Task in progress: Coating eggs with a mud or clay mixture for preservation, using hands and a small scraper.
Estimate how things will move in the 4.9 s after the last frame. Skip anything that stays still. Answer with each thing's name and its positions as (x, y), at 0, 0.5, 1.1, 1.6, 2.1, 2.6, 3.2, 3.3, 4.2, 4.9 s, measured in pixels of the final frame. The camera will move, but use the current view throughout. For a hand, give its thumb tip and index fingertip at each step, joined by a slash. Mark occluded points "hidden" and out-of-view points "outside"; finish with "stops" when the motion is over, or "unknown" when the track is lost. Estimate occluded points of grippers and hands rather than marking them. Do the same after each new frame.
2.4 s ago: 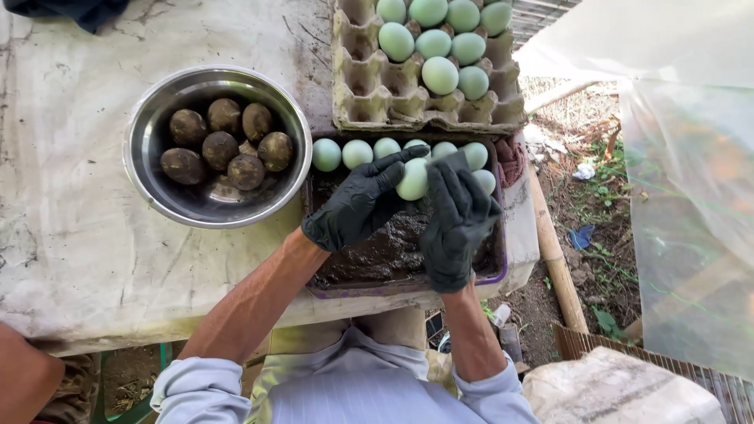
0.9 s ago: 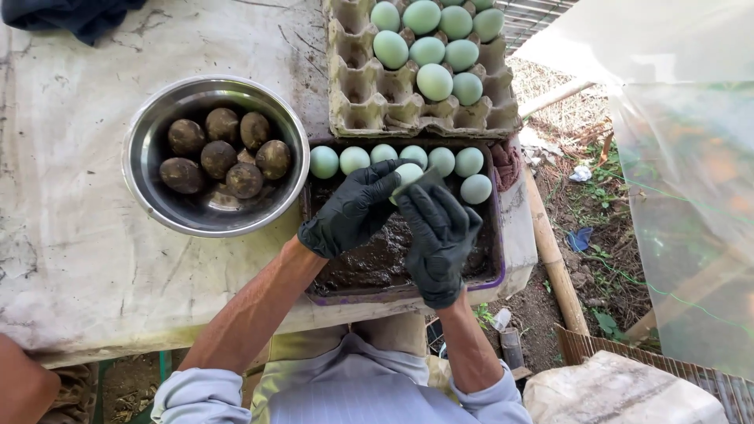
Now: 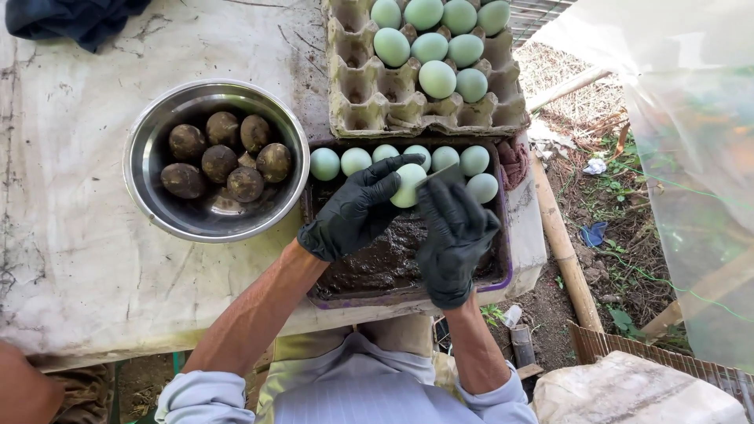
dark sandpaper scraper: (441, 180) (438, 180) (441, 180) (429, 185) (424, 179) (437, 174) (428, 178) (430, 185) (449, 177) (439, 177)
left hand: (407, 170)/(418, 147) (426, 201)/(425, 159) (425, 199)/(424, 158) (400, 168)/(420, 153) (395, 170)/(409, 157) (395, 167)/(409, 158) (400, 166)/(417, 149) (401, 164)/(417, 146) (420, 191)/(425, 160) (424, 207)/(422, 166)
right hand: (431, 207)/(421, 193) (418, 203)/(412, 188) (424, 214)/(410, 196) (430, 213)/(416, 189) (424, 213)/(413, 198) (421, 202)/(423, 190) (420, 203)/(410, 190) (420, 212)/(406, 198) (434, 201)/(425, 183) (430, 205)/(427, 187)

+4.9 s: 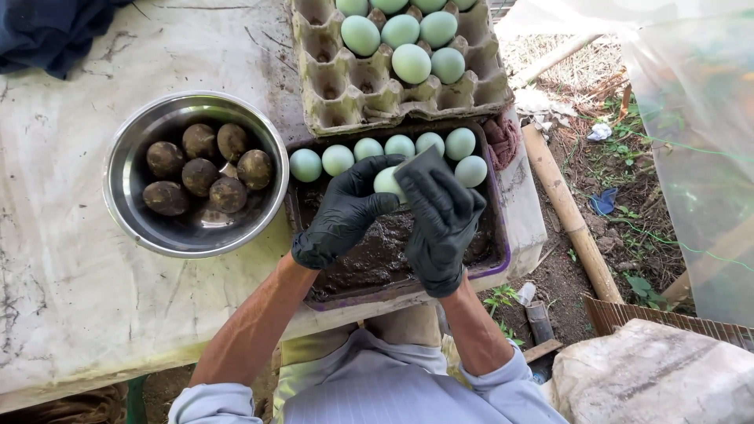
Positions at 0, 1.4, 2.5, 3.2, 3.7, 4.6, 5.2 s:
dark sandpaper scraper: (419, 167) (394, 192) (398, 176) (365, 205) (364, 206) (411, 176) (434, 158)
left hand: (407, 199)/(402, 157) (378, 170)/(400, 148) (378, 166)/(394, 145) (379, 168)/(392, 139) (377, 166)/(389, 141) (397, 189)/(399, 151) (407, 203)/(403, 160)
right hand: (414, 197)/(408, 178) (451, 206)/(436, 197) (416, 209)/(405, 201) (397, 207)/(384, 190) (400, 206)/(386, 187) (409, 204)/(398, 183) (430, 176)/(419, 161)

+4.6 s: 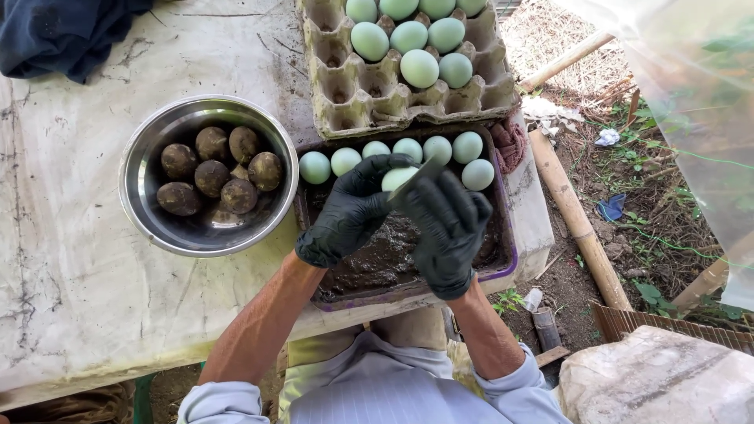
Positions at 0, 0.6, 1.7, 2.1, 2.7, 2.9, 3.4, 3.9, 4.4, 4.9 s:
dark sandpaper scraper: (418, 180) (441, 162) (425, 169) (440, 161) (402, 189) (414, 183) (406, 184) (426, 169) (435, 162) (436, 159)
left hand: (404, 192)/(406, 156) (414, 206)/(411, 165) (402, 181)/(407, 155) (394, 174)/(406, 153) (388, 165)/(409, 163) (385, 158)/(406, 166) (385, 166)/(402, 149) (394, 173)/(399, 145) (397, 176)/(401, 146) (411, 195)/(410, 158)
right hand: (416, 207)/(405, 186) (437, 180)/(425, 165) (440, 210)/(416, 177) (441, 212)/(421, 173) (425, 222)/(404, 190) (431, 214)/(409, 181) (415, 207)/(406, 184) (425, 198)/(413, 179) (440, 196)/(421, 169) (442, 192)/(418, 168)

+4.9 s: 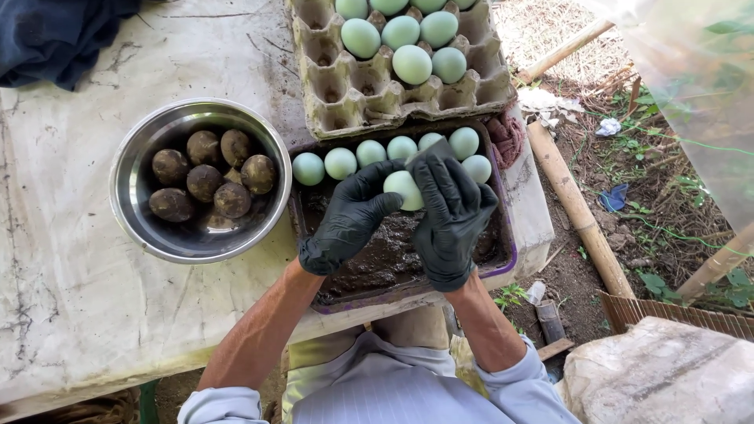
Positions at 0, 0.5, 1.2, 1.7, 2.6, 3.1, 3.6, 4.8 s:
pale green duck egg: (403, 191) (392, 180) (398, 187) (399, 185) (398, 185) (400, 183) (395, 181) (392, 175)
dark sandpaper scraper: (430, 158) (422, 167) (422, 161) (427, 164) (422, 161) (427, 160) (422, 161) (389, 192)
left hand: (407, 195)/(405, 158) (403, 188)/(401, 153) (404, 188)/(402, 155) (400, 185)/(398, 154) (398, 183)/(399, 154) (399, 182)/(399, 153) (389, 171)/(398, 150) (377, 164)/(394, 153)
right hand: (437, 192)/(412, 168) (425, 194)/(405, 175) (418, 188)/(406, 171) (425, 185)/(410, 172) (419, 185)/(409, 169) (428, 191)/(411, 167) (415, 192)/(400, 174) (413, 203)/(398, 181)

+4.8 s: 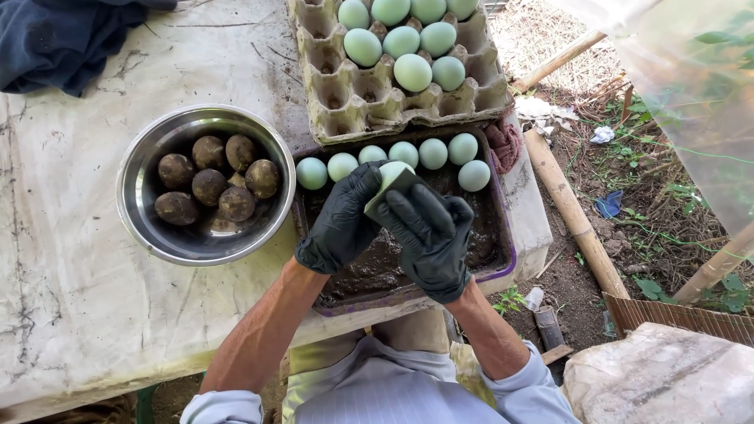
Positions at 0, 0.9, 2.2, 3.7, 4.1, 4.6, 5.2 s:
dark sandpaper scraper: (392, 196) (415, 173) (402, 186) (401, 187) (408, 179) (404, 191) (407, 189)
right hand: (416, 206)/(401, 185) (409, 216)/(394, 190) (403, 214)/(399, 193) (406, 215)/(389, 199) (407, 224)/(398, 190) (395, 229)/(395, 198) (414, 228)/(411, 186)

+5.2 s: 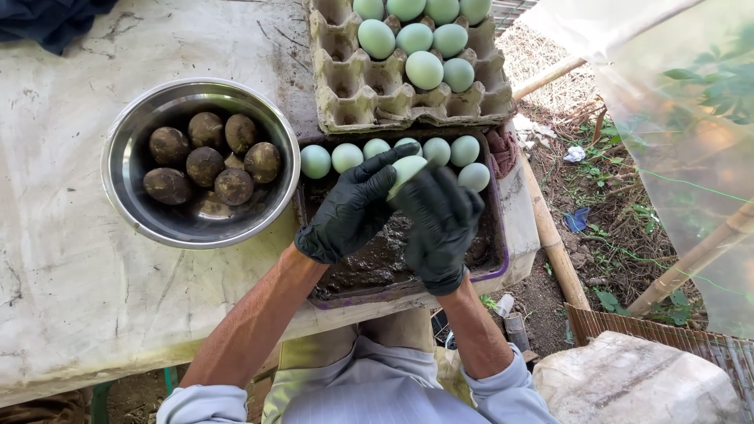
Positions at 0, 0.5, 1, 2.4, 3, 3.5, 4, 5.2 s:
dark sandpaper scraper: (413, 186) (388, 197) (392, 198) (390, 200) (387, 201) (386, 203) (412, 189) (446, 181)
right hand: (418, 225)/(418, 183) (405, 217)/(400, 190) (396, 212)/(405, 181) (420, 215)/(411, 189) (414, 216)/(407, 190) (414, 216)/(407, 192) (413, 220)/(408, 195) (421, 224)/(422, 200)

